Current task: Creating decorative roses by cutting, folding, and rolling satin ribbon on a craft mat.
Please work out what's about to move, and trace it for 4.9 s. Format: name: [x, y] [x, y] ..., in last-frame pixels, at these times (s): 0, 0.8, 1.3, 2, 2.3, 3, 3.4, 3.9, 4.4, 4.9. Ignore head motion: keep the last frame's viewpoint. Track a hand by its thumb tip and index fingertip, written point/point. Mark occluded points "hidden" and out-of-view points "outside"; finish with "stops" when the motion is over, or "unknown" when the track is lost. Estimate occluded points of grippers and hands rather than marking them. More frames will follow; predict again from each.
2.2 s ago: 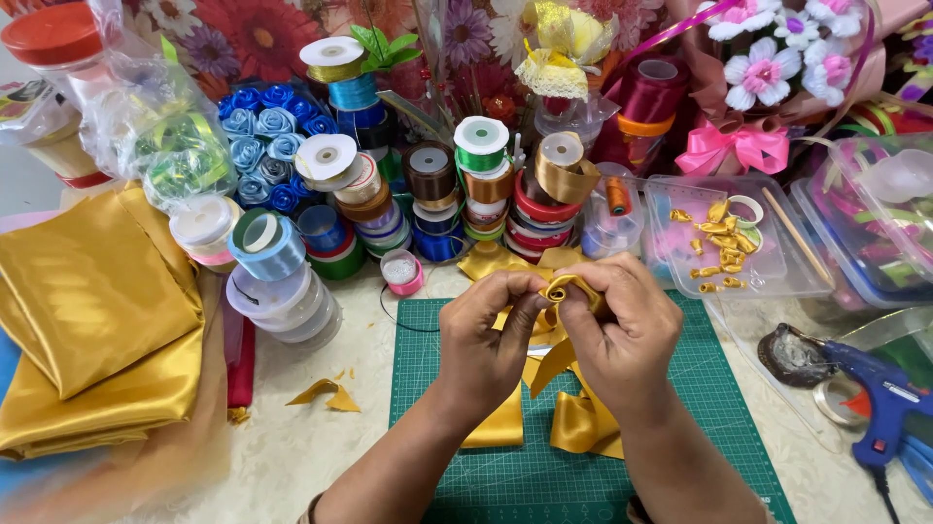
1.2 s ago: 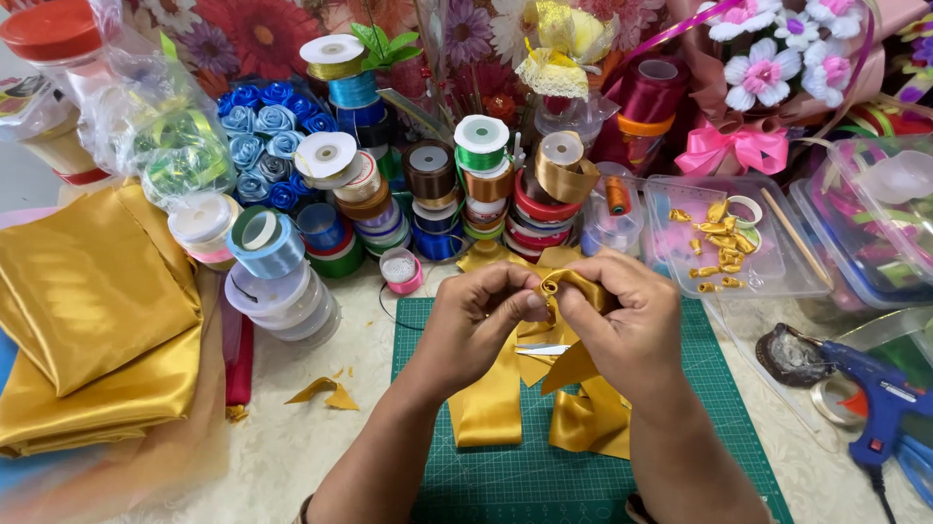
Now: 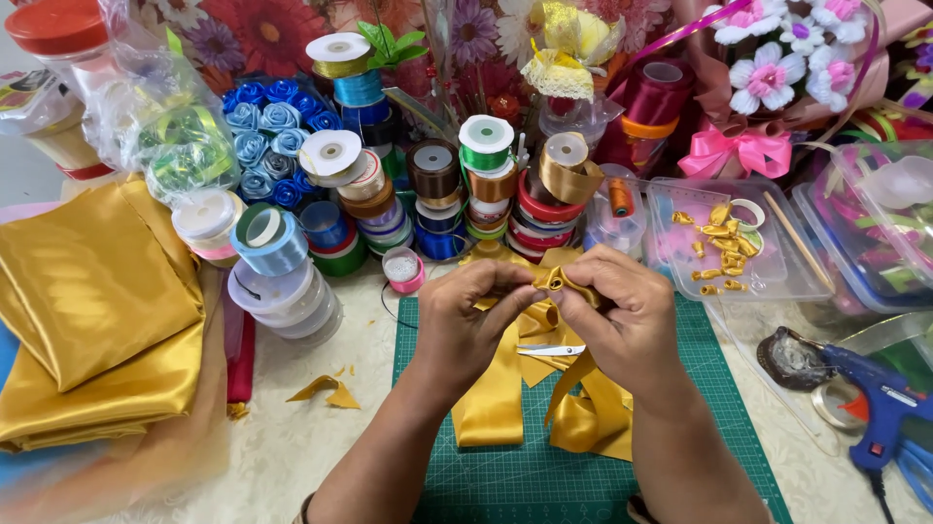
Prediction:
gold satin ribbon rose: [558, 285] [560, 297] [555, 314] [556, 273] [563, 280] [577, 283] [562, 300] [555, 283] [564, 284] [564, 293]
left hand: [537, 286]/[535, 278] [544, 298]/[547, 291] [541, 306]/[552, 308] [535, 276]/[540, 269] [543, 283]/[546, 274] [556, 294]/[561, 272] [555, 310]/[550, 290] [547, 293]/[552, 291] [543, 285]/[547, 276] [548, 291]/[548, 284]
right hand: [553, 282]/[552, 289] [572, 291]/[559, 281] [566, 299]/[554, 294] [559, 273]/[552, 265] [561, 282]/[554, 277] [573, 282]/[567, 283] [559, 301]/[551, 299] [559, 298]/[558, 258] [564, 285]/[563, 284] [552, 296]/[557, 294]

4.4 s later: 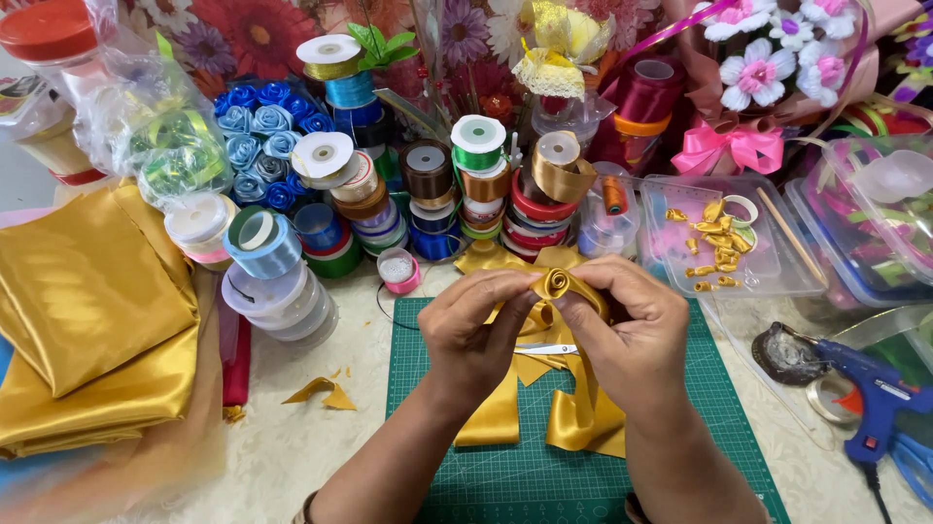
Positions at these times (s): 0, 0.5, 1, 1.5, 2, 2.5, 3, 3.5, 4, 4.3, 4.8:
gold satin ribbon rose: [557, 284] [556, 292] [561, 291] [559, 277] [557, 282] [551, 292] [553, 301] [541, 293] [544, 301] stops
left hand: [535, 285]/[540, 276] [541, 291]/[540, 284] [541, 291]/[552, 282] [539, 284]/[548, 274] [536, 282]/[550, 272] [534, 284]/[546, 286] [537, 286]/[551, 293] [526, 281]/[539, 287] [523, 286]/[535, 293] [522, 283]/[535, 288] [518, 285]/[530, 287]
right hand: [557, 284]/[556, 283] [545, 296]/[550, 293] [545, 290]/[546, 287] [547, 278]/[547, 282] [544, 281]/[544, 288] [566, 279]/[561, 276] [565, 276]/[556, 274] [553, 282]/[543, 274] [551, 290]/[542, 270] [546, 299]/[533, 276] [529, 300]/[523, 283]

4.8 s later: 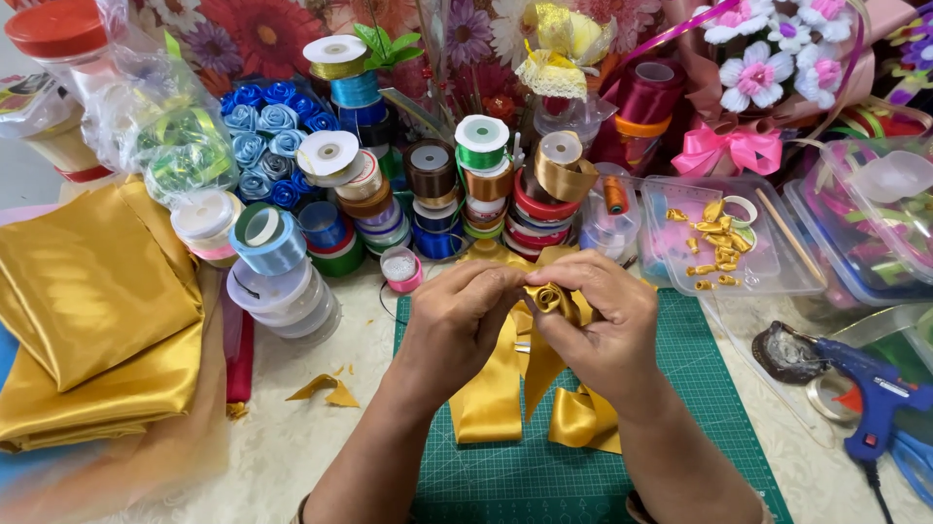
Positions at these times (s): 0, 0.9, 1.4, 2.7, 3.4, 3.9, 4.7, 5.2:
gold satin ribbon rose: [548, 298] [552, 302] [543, 275] [536, 280] [532, 265] [537, 267] [528, 267] [534, 259]
left hand: [520, 280]/[532, 282] [532, 305]/[533, 294] [538, 282]/[542, 281] [521, 272]/[531, 271] [521, 269]/[526, 276] [524, 269]/[528, 274] [516, 275]/[518, 278] [523, 269]/[527, 275]
right hand: [531, 295]/[525, 278] [537, 298]/[525, 289] [557, 287]/[558, 264] [546, 283]/[546, 279] [546, 280]/[543, 264] [535, 305]/[540, 254] [532, 279]/[526, 279] [548, 267]/[542, 270]

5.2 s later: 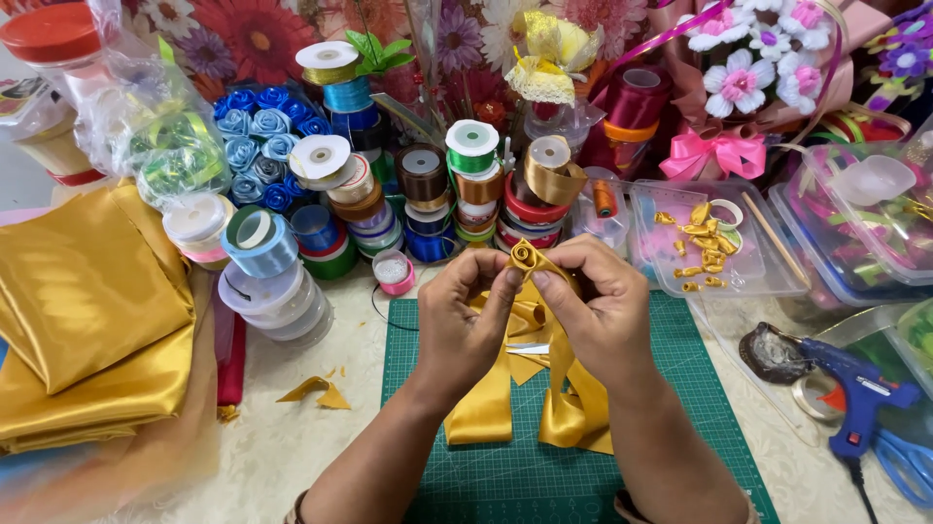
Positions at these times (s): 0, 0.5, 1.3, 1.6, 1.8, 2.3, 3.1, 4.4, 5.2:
gold satin ribbon rose: [525, 259] [529, 263] [534, 296] [537, 321] [543, 323] [546, 313] [547, 271] [546, 319] [537, 303]
left hand: [514, 268]/[518, 274] [525, 277]/[525, 285] [526, 318]/[525, 323] [524, 343]/[524, 343] [527, 338]/[527, 340] [528, 329]/[527, 329] [527, 277]/[536, 269] [529, 309]/[532, 298] [525, 295]/[531, 291]
right hand: [538, 266]/[532, 270] [536, 275]/[538, 276] [534, 317]/[552, 293] [522, 335]/[502, 290] [522, 337]/[508, 322] [527, 322]/[525, 315] [557, 293]/[568, 251] [512, 332]/[542, 295] [542, 312]/[561, 291]

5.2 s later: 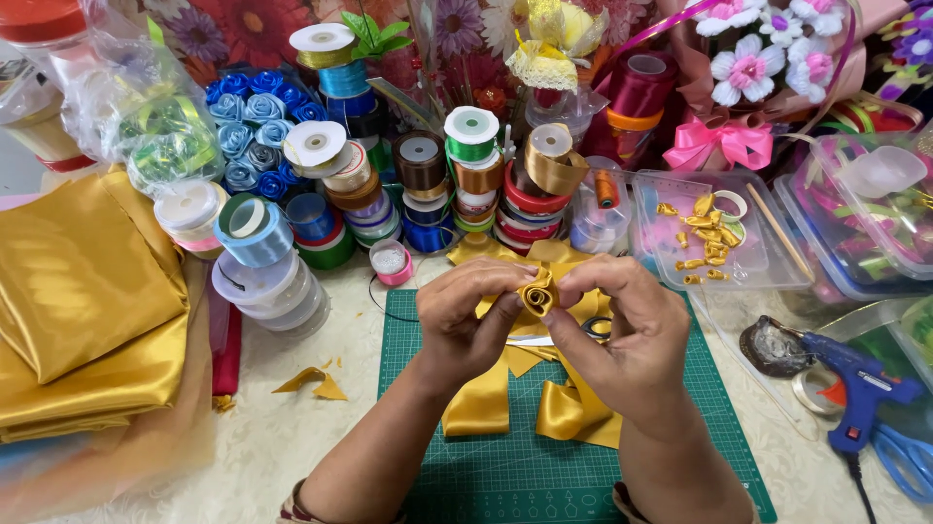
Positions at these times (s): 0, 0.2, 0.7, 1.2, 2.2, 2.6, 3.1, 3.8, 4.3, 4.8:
gold satin ribbon rose: [538, 297] [546, 308] [552, 314] [551, 311] [500, 244] [479, 249] [543, 274] [536, 266] [515, 257] [535, 273]
black-handled scissors: [561, 339] [561, 339] [561, 339] [561, 339] [568, 348] [587, 359] [628, 403] [511, 399] [624, 364] [644, 404]
left hand: [527, 288]/[532, 284] [535, 294]/[540, 292] [533, 298]/[542, 299] [534, 298]/[541, 300] [483, 255]/[489, 251] [484, 264]/[487, 268] [527, 292]/[524, 288] [521, 279]/[522, 283] [499, 270]/[501, 269] [521, 284]/[522, 279]
right hand: [543, 306]/[564, 284] [536, 317]/[556, 283] [568, 303]/[560, 300] [581, 294]/[568, 284] [614, 367]/[610, 345] [629, 385]/[633, 363] [592, 431]/[601, 426] [498, 437]/[483, 440] [641, 403]/[667, 382] [514, 296]/[536, 265]

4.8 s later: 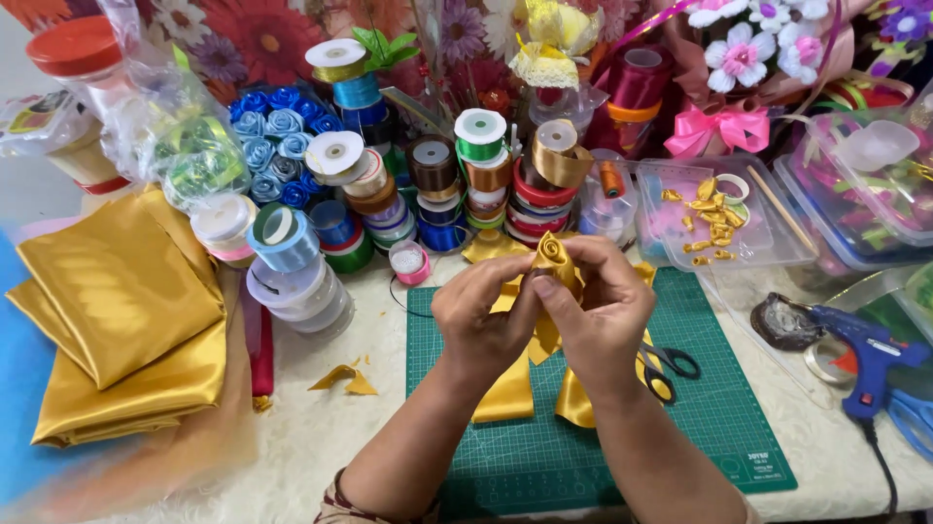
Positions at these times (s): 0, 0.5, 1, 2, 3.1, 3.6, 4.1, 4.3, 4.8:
gold satin ribbon rose: [551, 253] [541, 261] [533, 248] [525, 248] [511, 238] [529, 249] [533, 247] [530, 240] [509, 231]
left hand: [538, 264]/[539, 258] [527, 263]/[531, 261] [524, 255]/[528, 254] [518, 260]/[522, 256] [521, 251]/[525, 255] [536, 261]/[535, 261] [533, 258]/[534, 258] [530, 255]/[530, 254] [512, 248]/[512, 256]
right hand: [533, 276]/[551, 247] [522, 276]/[531, 244] [524, 251]/[529, 241] [527, 258]/[520, 244] [542, 249]/[529, 239] [541, 262]/[549, 257] [541, 257]/[565, 244] [541, 247]/[564, 242] [531, 260]/[534, 238]

